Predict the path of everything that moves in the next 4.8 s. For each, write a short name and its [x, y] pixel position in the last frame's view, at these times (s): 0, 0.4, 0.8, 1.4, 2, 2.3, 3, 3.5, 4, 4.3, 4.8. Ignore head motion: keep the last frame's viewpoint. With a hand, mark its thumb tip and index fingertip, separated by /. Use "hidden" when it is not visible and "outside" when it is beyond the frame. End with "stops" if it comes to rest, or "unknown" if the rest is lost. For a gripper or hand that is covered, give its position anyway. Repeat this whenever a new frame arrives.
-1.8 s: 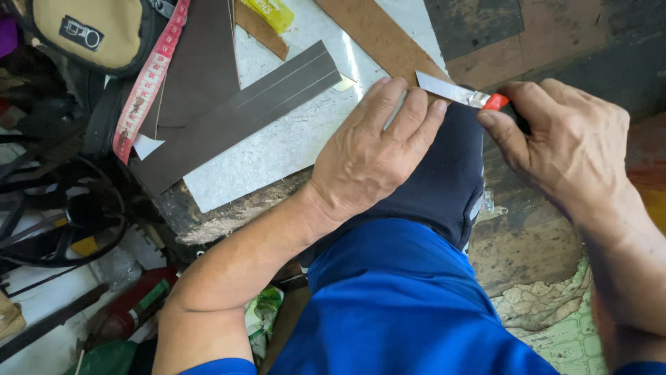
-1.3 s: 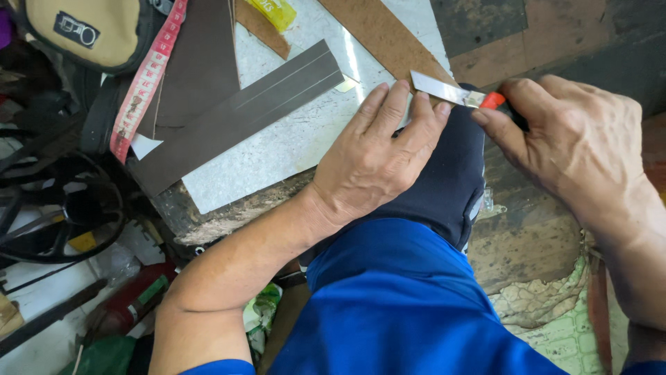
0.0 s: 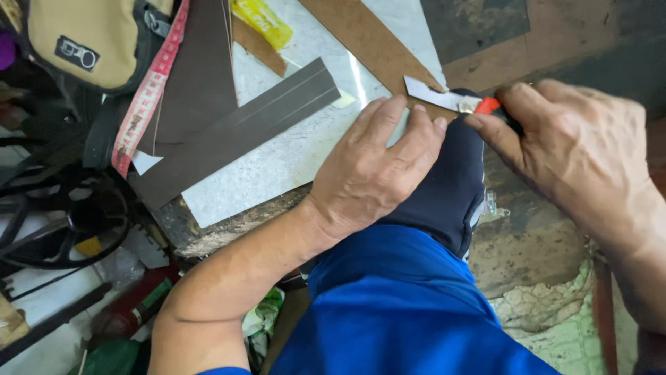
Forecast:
red and black utility knife: [484, 105] [469, 86] [486, 8] [486, 103] [481, 97] [476, 95] [481, 89] [458, 35] [481, 91] [476, 89] [482, 92]
tan leather strip with dark reverse side: [369, 40] [367, 39] [375, 37] [389, 40] [377, 36] [379, 38] [378, 28] [376, 28] [390, 38] stops
left hand: [445, 123]/[431, 115] [439, 123]/[435, 116] [426, 123]/[441, 124] [428, 130]/[442, 119] [427, 123]/[437, 117] [429, 120]/[437, 116] [428, 121]/[439, 117] [423, 122]/[440, 120] [423, 125]/[441, 114] stops
right hand: [468, 120]/[525, 122] [451, 97]/[506, 101] [470, 15]/[520, 26] [472, 117]/[508, 104] [467, 109]/[510, 105] [464, 105]/[510, 105] [464, 102]/[516, 104] [446, 50]/[500, 57] [468, 101]/[505, 98] [462, 100]/[506, 102] [470, 101]/[519, 110]

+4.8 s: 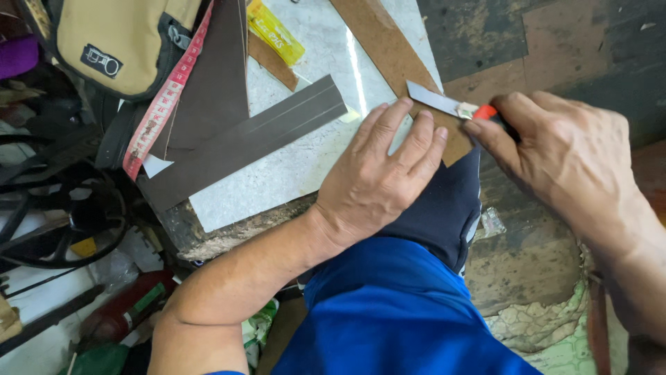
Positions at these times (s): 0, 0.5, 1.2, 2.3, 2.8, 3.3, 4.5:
red and black utility knife: [482, 112] [465, 92] [467, 17] [472, 94] [469, 89] [472, 81] hidden
tan leather strip with dark reverse side: [395, 60] [395, 61] [399, 63] [404, 66] [406, 64] [403, 62] [417, 72]
right hand: [470, 121]/[516, 131] [450, 99]/[494, 104] [448, 26]/[509, 43] [458, 105]/[492, 95] [454, 98]/[494, 95] [456, 94]/[516, 99] unknown

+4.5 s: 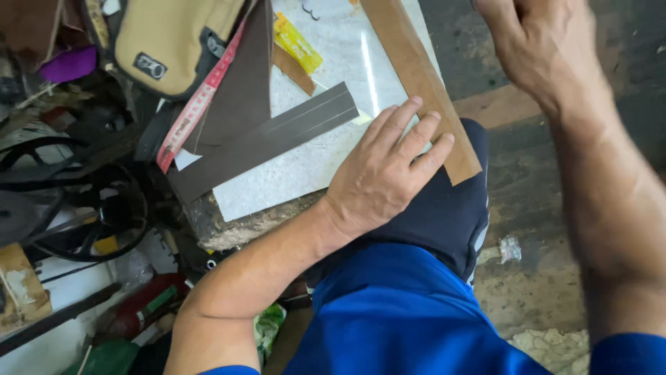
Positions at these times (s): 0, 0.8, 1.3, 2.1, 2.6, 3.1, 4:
red and black utility knife: hidden [508, 139] [453, 147] [459, 139] [452, 139] [472, 165] [530, 178]
tan leather strip with dark reverse side: [423, 81] [445, 177] [400, 157] [391, 145] [367, 139] [357, 144] [369, 127]
left hand: [428, 143]/[447, 136] [431, 163]/[423, 136] [411, 149]/[410, 129] [411, 160]/[406, 141] [400, 165]/[401, 151] [380, 147]/[383, 138] [394, 135]/[399, 121]

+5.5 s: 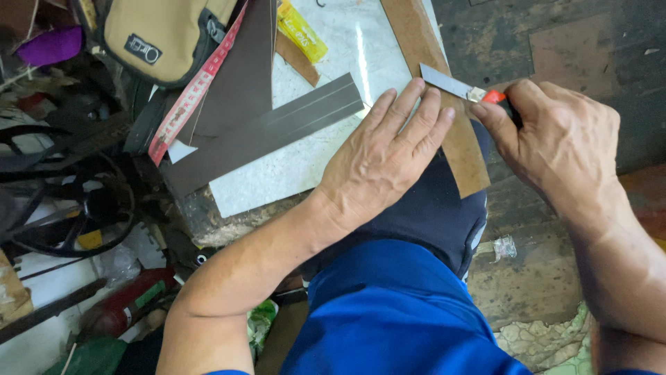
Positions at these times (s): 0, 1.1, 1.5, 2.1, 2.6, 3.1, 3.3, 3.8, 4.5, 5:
red and black utility knife: [491, 97] [476, 85] [483, 87] [496, 17] [498, 106] [499, 2] [536, 60] [558, 148] [585, 157] [500, 179]
tan leather strip with dark reverse side: [437, 89] [436, 80] [440, 83] [444, 80] [444, 85] [434, 80] [435, 85] [449, 116] [462, 121] [420, 134]
left hand: [420, 130]/[450, 108] [427, 120]/[449, 108] [424, 119]/[450, 105] [423, 119]/[453, 109] [424, 121]/[453, 107] [421, 121]/[450, 111] [420, 129]/[451, 109] [445, 101]/[470, 95] [465, 97]/[458, 109] [406, 163]/[426, 143]
right hand: [473, 101]/[522, 118] [458, 91]/[512, 108] [466, 90]/[518, 105] [477, 30]/[529, 57] [481, 112]/[529, 128] [488, 13]/[526, 41] [499, 88]/[501, 108] [493, 152]/[503, 157] [492, 169]/[510, 160] [444, 203]/[432, 189]

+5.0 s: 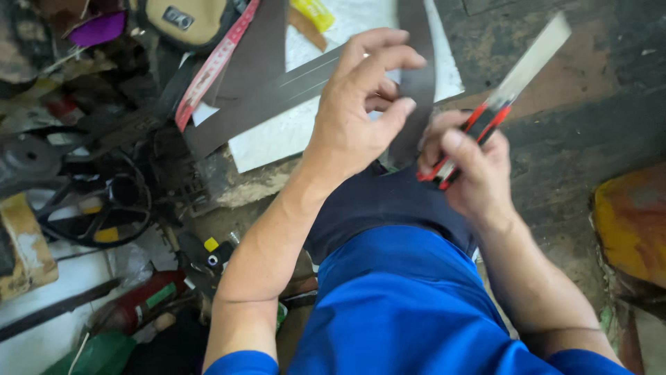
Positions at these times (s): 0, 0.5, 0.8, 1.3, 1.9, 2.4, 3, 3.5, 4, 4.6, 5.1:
red and black utility knife: [491, 112] [507, 94] [505, 100] [500, 98] [513, 91] [516, 84] [495, 106] outside [462, 6] [478, 36] [467, 44]
tan leather strip with dark reverse side: [417, 78] [433, 103] [429, 107] [427, 106] [427, 106] [426, 104] [458, 97] [452, 55] [434, 62] [441, 68] [444, 63]
left hand: [406, 104]/[421, 73] [396, 121]/[388, 110] [406, 132]/[393, 103] [403, 129]/[394, 118] [392, 130]/[379, 109] [388, 127]/[381, 113] [443, 165]/[435, 184] [431, 120]/[443, 71] [426, 131]/[431, 69] [406, 104]/[443, 75] [417, 86]/[442, 62]
right hand: [442, 139]/[431, 133] [430, 123]/[450, 124] [428, 128]/[433, 129] [424, 127]/[423, 132] [439, 117]/[443, 115] [447, 109]/[452, 111] [454, 54]/[480, 35] [409, 24]/outside [424, 27]/outside [468, 47]/[496, 48] [452, 49]/[497, 57]

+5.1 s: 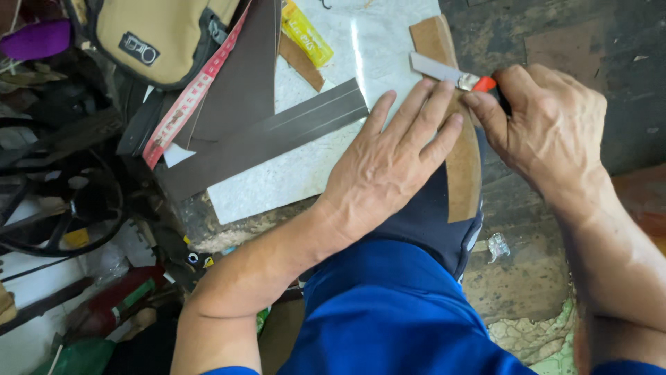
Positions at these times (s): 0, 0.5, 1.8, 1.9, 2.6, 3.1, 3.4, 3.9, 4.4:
red and black utility knife: [482, 84] [484, 89] [475, 69] [483, 78] [477, 62] [470, 52] [469, 47] [475, 47] outside
tan leather strip with dark reverse side: [458, 117] [453, 105] [452, 103] [456, 102] [451, 97] [453, 99] [453, 97] [456, 103] [457, 111]
left hand: [425, 137]/[456, 115] [426, 130]/[452, 117] [427, 129]/[452, 117] [425, 128]/[452, 119] [428, 122]/[451, 116] [427, 123]/[449, 117] [432, 123]/[451, 116] [429, 126]/[451, 117] [417, 130]/[458, 120]
right hand: [465, 89]/[512, 102] [465, 93]/[508, 100] [458, 75]/[514, 91] [464, 82]/[517, 97] [457, 69]/[515, 84] [450, 58]/[506, 75] [448, 53]/[509, 71] [454, 51]/[512, 75] outside/[541, 47]

